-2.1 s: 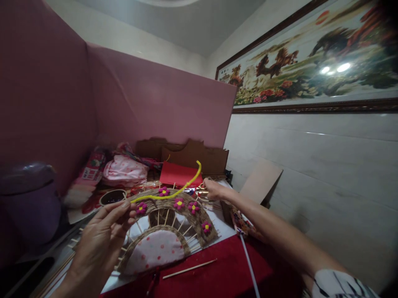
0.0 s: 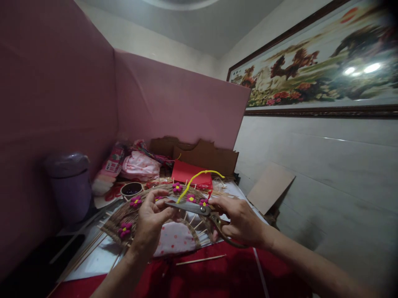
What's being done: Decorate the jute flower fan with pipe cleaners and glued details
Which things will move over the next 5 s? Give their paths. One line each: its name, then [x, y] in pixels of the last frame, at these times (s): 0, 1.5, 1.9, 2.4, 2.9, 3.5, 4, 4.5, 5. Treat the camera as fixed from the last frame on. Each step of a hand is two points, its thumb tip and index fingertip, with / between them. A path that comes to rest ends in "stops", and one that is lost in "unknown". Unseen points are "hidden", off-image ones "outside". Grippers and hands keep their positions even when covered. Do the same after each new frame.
long yellow pipe cleaner: [197, 175] [169, 161] [169, 161] [166, 176] stops
gold-handled scissors: [206, 211] [189, 182] [189, 182] [211, 173] [212, 188] [209, 191] stops
small yellow pipe cleaner snippet: hidden hidden hidden [172, 174] [179, 195] [180, 206] [185, 214] [189, 218] hidden
left hand: [178, 207]/[166, 194] [169, 174]/[163, 164] [172, 174]/[165, 164] [172, 177]/[171, 172] [183, 198]/[178, 197] [183, 207]/[180, 201] [190, 216]/[184, 215] [190, 219]/[186, 218] [231, 224]/[236, 229]
right hand: [219, 225]/[210, 208] [188, 203]/[193, 186] [185, 201]/[192, 188] [211, 181]/[214, 178] [220, 193]/[213, 187] [215, 178]/[209, 178] [190, 214]/[188, 217] [219, 215]/[209, 208] [261, 233]/[251, 224]

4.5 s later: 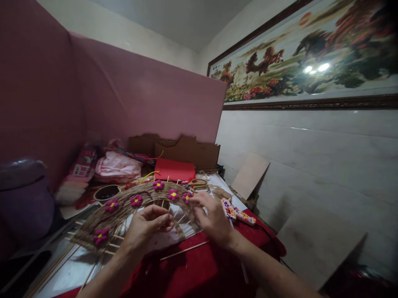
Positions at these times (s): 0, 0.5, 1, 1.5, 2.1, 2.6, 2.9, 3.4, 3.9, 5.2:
small yellow pipe cleaner snippet: [169, 214] hidden hidden hidden [200, 208] [184, 211] [180, 218] [178, 220] [176, 209] [177, 209]
floral-patterned hot glue gun: [231, 210] [231, 209] [234, 206] [264, 181] [230, 195] [198, 195] [192, 197] [191, 197] [200, 197] [196, 213]
left hand: [170, 215]/[167, 215] [211, 214]/[216, 218] [220, 213]/[223, 217] [220, 209]/[226, 214] [204, 207]/[198, 201] [187, 210]/[181, 202] [181, 217]/[179, 203] [182, 219]/[180, 204] [179, 210]/[179, 208] [179, 208]/[178, 209]
right hand: [199, 207]/[190, 202] [240, 217]/[232, 211] [239, 215]/[233, 208] [260, 186]/[255, 185] [214, 202]/[212, 199] [186, 211]/[187, 209] [180, 219]/[181, 207] [179, 217]/[180, 215] [199, 206]/[191, 206] [194, 222]/[202, 244]

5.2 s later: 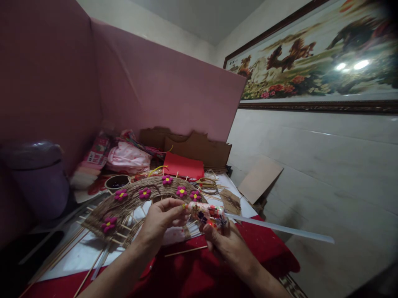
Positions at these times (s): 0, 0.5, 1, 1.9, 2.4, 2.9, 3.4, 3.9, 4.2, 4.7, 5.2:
floral-patterned hot glue gun: [208, 214] [207, 214] [208, 213] [209, 212] [209, 213] [209, 213] [209, 213] [209, 214] [209, 214] [209, 213] [233, 200]

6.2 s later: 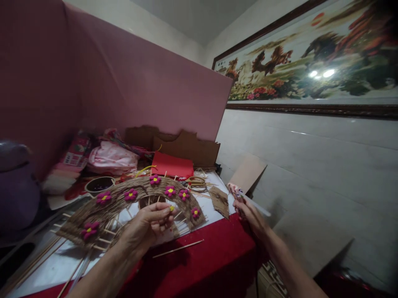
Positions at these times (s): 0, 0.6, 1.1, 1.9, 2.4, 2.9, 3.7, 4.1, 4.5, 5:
small yellow pipe cleaner snippet: [171, 209] [171, 208] [170, 169] [176, 174] [175, 174] stops
floral-patterned hot glue gun: [237, 195] [227, 209] [224, 209] hidden hidden hidden hidden hidden hidden hidden
left hand: [172, 211]/[169, 207] [172, 210]/[169, 207] [173, 169]/[172, 168] [176, 171]/[177, 174] [174, 172]/[176, 174] [173, 171]/[175, 174] [172, 172]/[175, 175] [171, 170]/[176, 167] [172, 196]/[176, 196] [162, 199]/[163, 198]
right hand: [234, 199]/[234, 201] [233, 215]/[231, 202] [194, 184]/[192, 184] [181, 186]/[179, 187] [180, 185]/[177, 186] [179, 185]/[176, 183] [179, 184]/[177, 183] [178, 184]/[175, 182] [175, 183]/[176, 179] [172, 171]/[174, 177]

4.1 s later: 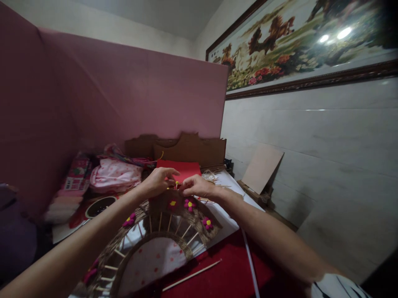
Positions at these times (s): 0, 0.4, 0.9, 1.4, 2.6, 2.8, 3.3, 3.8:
left hand: [173, 180]/[179, 176] [176, 213]/[181, 212] [166, 217]/[168, 214] [168, 219]/[173, 219] stops
right hand: [183, 195]/[180, 194] [179, 196]/[180, 190] [172, 183]/[177, 188] [174, 184]/[178, 188] [174, 186]/[179, 188] [175, 183]/[179, 189] [176, 186]/[179, 187] [175, 187]/[179, 188]

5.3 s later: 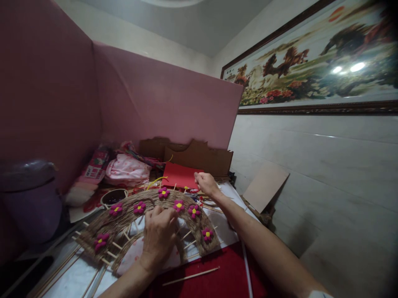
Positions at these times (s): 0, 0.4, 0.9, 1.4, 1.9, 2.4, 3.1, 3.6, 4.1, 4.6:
left hand: [173, 217]/[177, 222] [173, 217]/[177, 222] [174, 217]/[176, 221] [174, 217]/[177, 221] [174, 217]/[176, 223] [173, 218]/[177, 221] [171, 216]/[173, 221] [168, 209]/[168, 212] [153, 207]/[154, 209] [144, 223]/[146, 226]
right hand: [193, 174]/[196, 183] [190, 175]/[191, 187] [183, 185]/[187, 191] [183, 187]/[187, 191] [186, 183]/[186, 187] [185, 187]/[185, 189] [197, 173]/[194, 178] [217, 202]/[219, 205] [220, 210]/[222, 217] [194, 184]/[198, 189]

